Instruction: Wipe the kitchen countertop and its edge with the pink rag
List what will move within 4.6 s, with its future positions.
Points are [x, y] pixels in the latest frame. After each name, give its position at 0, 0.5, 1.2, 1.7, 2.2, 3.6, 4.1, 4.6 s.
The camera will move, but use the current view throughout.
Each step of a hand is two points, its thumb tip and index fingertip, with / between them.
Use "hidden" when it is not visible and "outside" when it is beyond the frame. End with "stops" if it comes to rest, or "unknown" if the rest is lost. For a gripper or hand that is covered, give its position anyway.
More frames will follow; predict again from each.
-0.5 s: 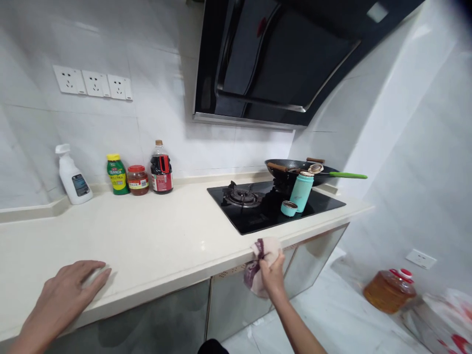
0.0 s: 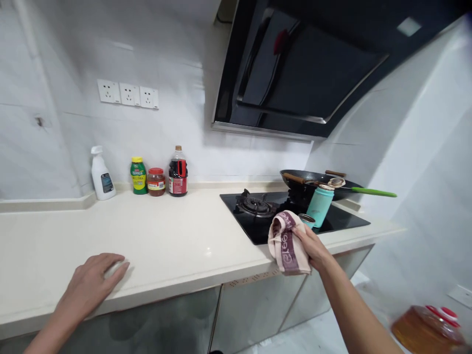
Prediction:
pink rag with purple stripe: [288, 244] [281, 237] [242, 232] [222, 208] [164, 215] [230, 237] [98, 287] [220, 259]
right hand: [292, 230]/[289, 226] [273, 237]/[273, 227] [229, 231]/[227, 222] [213, 207]/[215, 202] [151, 218]/[153, 209] [218, 237]/[220, 224] [66, 312]/[72, 276] [211, 265]/[209, 248]

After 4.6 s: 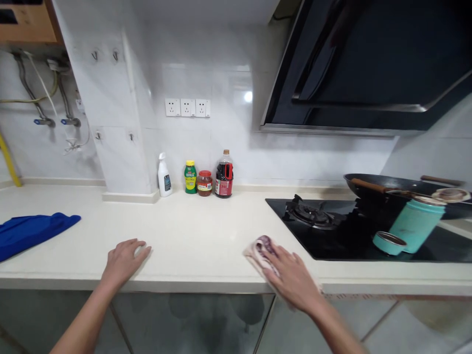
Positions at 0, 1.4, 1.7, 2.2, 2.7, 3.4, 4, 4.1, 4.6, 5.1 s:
pink rag with purple stripe: [274, 264] [192, 210] [159, 218] [186, 230] [220, 211] [152, 223] [109, 233] [87, 248] [102, 284] [196, 221]
left hand: [148, 247]/[145, 246] [137, 247]/[139, 243] [127, 247]/[132, 242] [124, 245]/[131, 243] [125, 249]/[129, 242] [116, 254]/[124, 248] [115, 253]/[125, 247] [112, 253]/[122, 247] [86, 272]/[96, 262] [99, 254]/[103, 251]
right hand: [266, 268]/[262, 251] [183, 210]/[185, 202] [147, 221]/[147, 213] [178, 233]/[174, 223] [211, 209]/[214, 202] [138, 224]/[141, 216] [95, 238]/[94, 230] [73, 258]/[63, 247] [80, 305]/[59, 296] [188, 220]/[189, 212]

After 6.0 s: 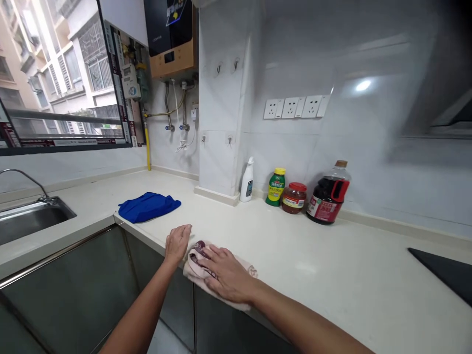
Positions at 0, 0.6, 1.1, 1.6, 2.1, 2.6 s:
pink rag with purple stripe: [214, 271] [406, 318] [285, 243] [239, 289] outside outside
left hand: [188, 226]/[192, 228] [202, 234]/[199, 234] [202, 232]/[199, 234] [200, 232]/[198, 235] [201, 231]/[197, 231] [200, 231]/[196, 230]
right hand: [206, 281]/[196, 261] [384, 312]/[371, 283] [273, 239]/[270, 229] [231, 308]/[219, 278] outside/[388, 327] outside

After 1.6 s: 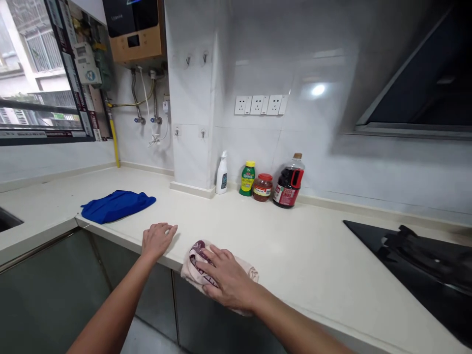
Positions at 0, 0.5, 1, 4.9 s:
pink rag with purple stripe: [213, 273] [350, 307] [353, 327] [151, 249]
left hand: [175, 227]/[174, 230] [176, 226]/[172, 227] [176, 226]/[172, 226] [155, 263]/[152, 240]
right hand: [205, 291]/[194, 266] [338, 304]/[325, 280] [321, 334]/[338, 306] unknown

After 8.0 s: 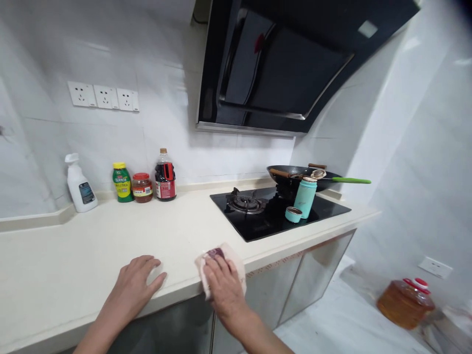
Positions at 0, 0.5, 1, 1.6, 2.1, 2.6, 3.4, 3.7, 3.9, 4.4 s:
pink rag with purple stripe: [220, 269] [273, 247] [269, 233] [197, 255] [237, 254] [201, 214] [193, 240] [225, 244] [193, 265] [163, 283]
left hand: [160, 273]/[160, 267] [160, 273]/[158, 266] [159, 273]/[158, 268] [157, 275]/[157, 270] [157, 278]/[159, 269] [159, 277]/[160, 270] [148, 266]/[147, 257] [147, 263]/[147, 256] [146, 263]/[148, 256] [134, 259]/[140, 256]
right hand: [213, 283]/[203, 265] [276, 266]/[263, 247] [264, 227]/[268, 218] [189, 260]/[183, 245] [226, 249]/[221, 236] [193, 211]/[196, 205] [182, 240]/[179, 228] [214, 243]/[213, 228] [180, 264]/[182, 243] [155, 290]/[154, 271]

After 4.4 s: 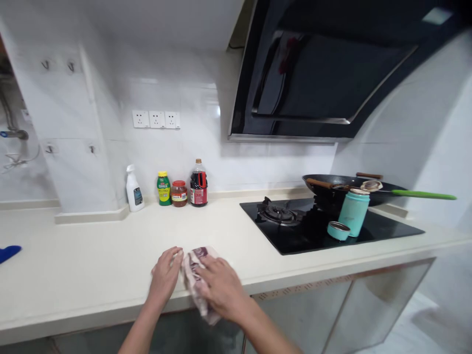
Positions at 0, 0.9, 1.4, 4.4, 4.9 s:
pink rag with purple stripe: [203, 280] [226, 278] [224, 285] [125, 310] [80, 322]
left hand: [179, 254]/[182, 252] [192, 263]/[191, 253] [225, 307]/[235, 270] [117, 343]/[119, 301] [75, 351]/[86, 300]
right hand: [197, 285]/[195, 268] [223, 294]/[218, 282] [277, 269]/[266, 263] unknown

